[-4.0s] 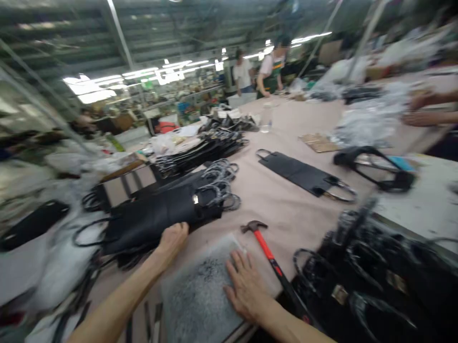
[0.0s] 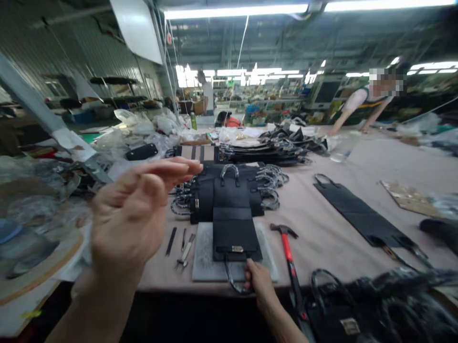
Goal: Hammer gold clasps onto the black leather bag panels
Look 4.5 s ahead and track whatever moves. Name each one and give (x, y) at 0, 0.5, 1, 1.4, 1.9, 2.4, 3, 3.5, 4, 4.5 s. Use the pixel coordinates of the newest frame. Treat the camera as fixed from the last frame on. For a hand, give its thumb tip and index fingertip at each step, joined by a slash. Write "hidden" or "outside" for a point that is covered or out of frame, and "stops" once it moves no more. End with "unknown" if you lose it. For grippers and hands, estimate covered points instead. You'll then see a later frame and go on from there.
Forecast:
black leather bag panel with handles and gold clasp: (234, 216) (232, 223) (230, 225) (229, 226) (229, 225) (228, 225) (229, 222) stops
silver metal punch tool: (187, 251) (187, 251) (187, 251) (187, 251) (187, 251) (187, 251) (189, 248) (200, 243) stops
right hand: (247, 257)/(248, 271) (243, 267)/(243, 282) (241, 274)/(242, 288) (237, 290)/(239, 299) (246, 293)/(247, 312) (250, 272)/(255, 279) (231, 268)/(223, 259) stops

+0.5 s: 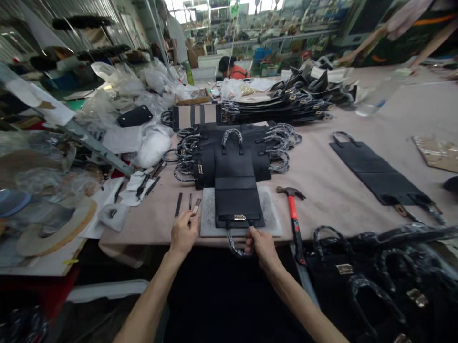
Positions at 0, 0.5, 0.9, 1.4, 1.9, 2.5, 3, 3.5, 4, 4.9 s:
silver metal punch tool: (195, 207) (195, 207) (195, 207) (195, 207) (195, 207) (195, 210) (204, 206) (202, 209) (205, 208) (210, 214)
left hand: (195, 216)/(197, 215) (182, 214)/(183, 213) (183, 215)/(183, 213) (181, 213)/(180, 213) (191, 210)/(185, 209) (199, 216)/(194, 217) (215, 212)/(213, 208) (212, 212)/(210, 211) (215, 213)/(213, 211) (218, 218)/(217, 215)
right hand: (248, 224)/(247, 236) (246, 230)/(246, 240) (242, 242)/(244, 249) (250, 244)/(251, 258) (255, 229)/(258, 233) (236, 225)/(228, 218) stops

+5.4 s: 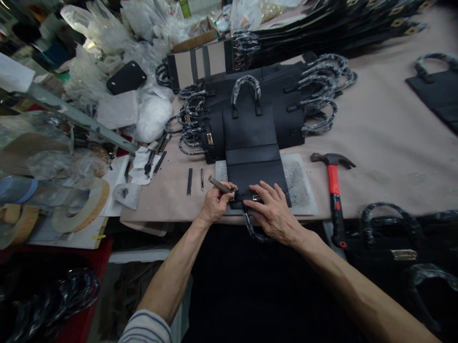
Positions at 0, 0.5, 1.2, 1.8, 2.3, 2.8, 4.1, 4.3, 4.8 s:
claw hammer with red and black handle: (335, 194) (335, 194) (335, 194) (335, 194) (335, 193) (338, 196) (316, 201) (308, 201) (334, 190)
silver metal punch tool: (221, 187) (222, 184) (226, 190) (228, 191) (229, 190) (233, 190) (239, 190) (239, 191) (236, 188)
left hand: (233, 192)/(231, 189) (232, 192)/(232, 188) (234, 195)/(235, 193) (238, 197)/(237, 194) (236, 196)/(238, 193) (238, 198)/(241, 193) stops
right hand: (254, 211)/(243, 202) (247, 214)/(238, 205) (247, 215)/(236, 207) (319, 196)/(321, 186) (329, 198)/(337, 195) (337, 181)/(332, 196) (310, 226)/(317, 233) (313, 216)/(326, 224) (319, 195)/(318, 183)

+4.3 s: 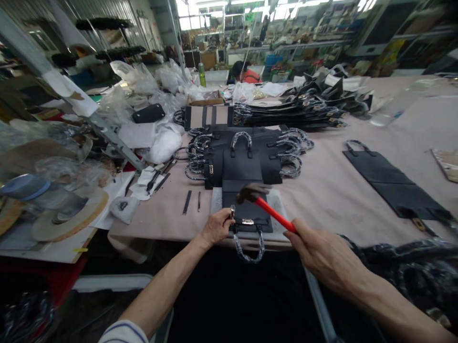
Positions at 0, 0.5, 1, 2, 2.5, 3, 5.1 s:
claw hammer with red and black handle: (285, 224) (305, 222) (306, 223) (306, 223) (306, 223) (306, 223) (324, 226)
silver metal punch tool: (233, 213) (230, 211) (224, 213) (247, 205) (247, 205) (254, 206) (268, 212)
left hand: (232, 220)/(235, 218) (232, 219)/(235, 215) (232, 218)/(233, 217) (255, 211)/(257, 210) (255, 210)/(257, 210) (262, 212)/(265, 211) (267, 220)/(270, 219)
right hand: (286, 230)/(295, 237) (294, 222)/(293, 213) (268, 226)/(265, 218) (279, 238)/(266, 228) (278, 238)/(265, 226) (276, 236)/(266, 226) (313, 221)/(316, 220)

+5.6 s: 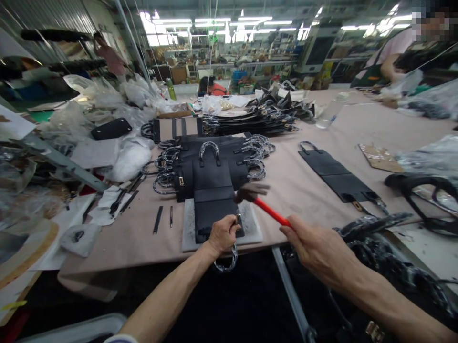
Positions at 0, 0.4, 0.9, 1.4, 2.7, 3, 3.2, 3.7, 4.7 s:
black leather bag panel with handles and gold clasp: (215, 194) (215, 194) (215, 194) (215, 194) (214, 192) (209, 192) (211, 196) (224, 198) (217, 194)
claw hammer with red and black handle: (281, 220) (283, 227) (280, 225) (274, 217) (267, 217) stops
silver metal punch tool: (238, 219) (237, 218) (238, 221) (239, 217) (169, 216) (169, 217) (168, 220) (169, 217) (181, 218)
left hand: (237, 224)/(238, 225) (237, 225)/(239, 225) (238, 225)/(239, 225) (238, 224)/(239, 224) (176, 221)/(175, 228) (175, 222)/(174, 227) (174, 222)/(174, 228) (175, 220)/(174, 227) (224, 236)/(221, 233)
right hand: (284, 227)/(292, 237) (283, 235)/(292, 243) (281, 230)/(289, 239) (262, 221)/(261, 213) (235, 228)/(241, 222) (226, 227)/(231, 225) (232, 217)/(234, 222) (250, 219)/(251, 223) (236, 229)/(235, 226)

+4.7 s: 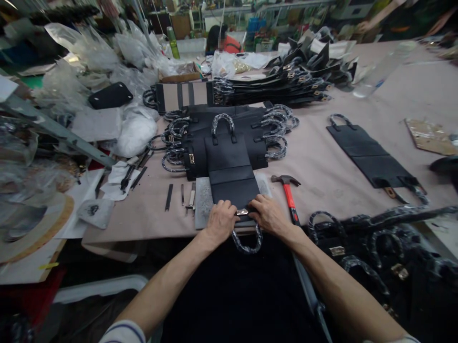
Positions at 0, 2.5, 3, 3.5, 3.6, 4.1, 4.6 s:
black smartphone in red case: hidden (94, 165) (90, 180) (82, 206) (132, 208) (237, 221) (239, 227)
left hand: (237, 218)/(234, 215) (102, 172)/(97, 166) (79, 165)/(83, 167) (70, 215)/(74, 219) (119, 225)/(121, 225) (230, 237)/(228, 234) (236, 243)/(235, 239)

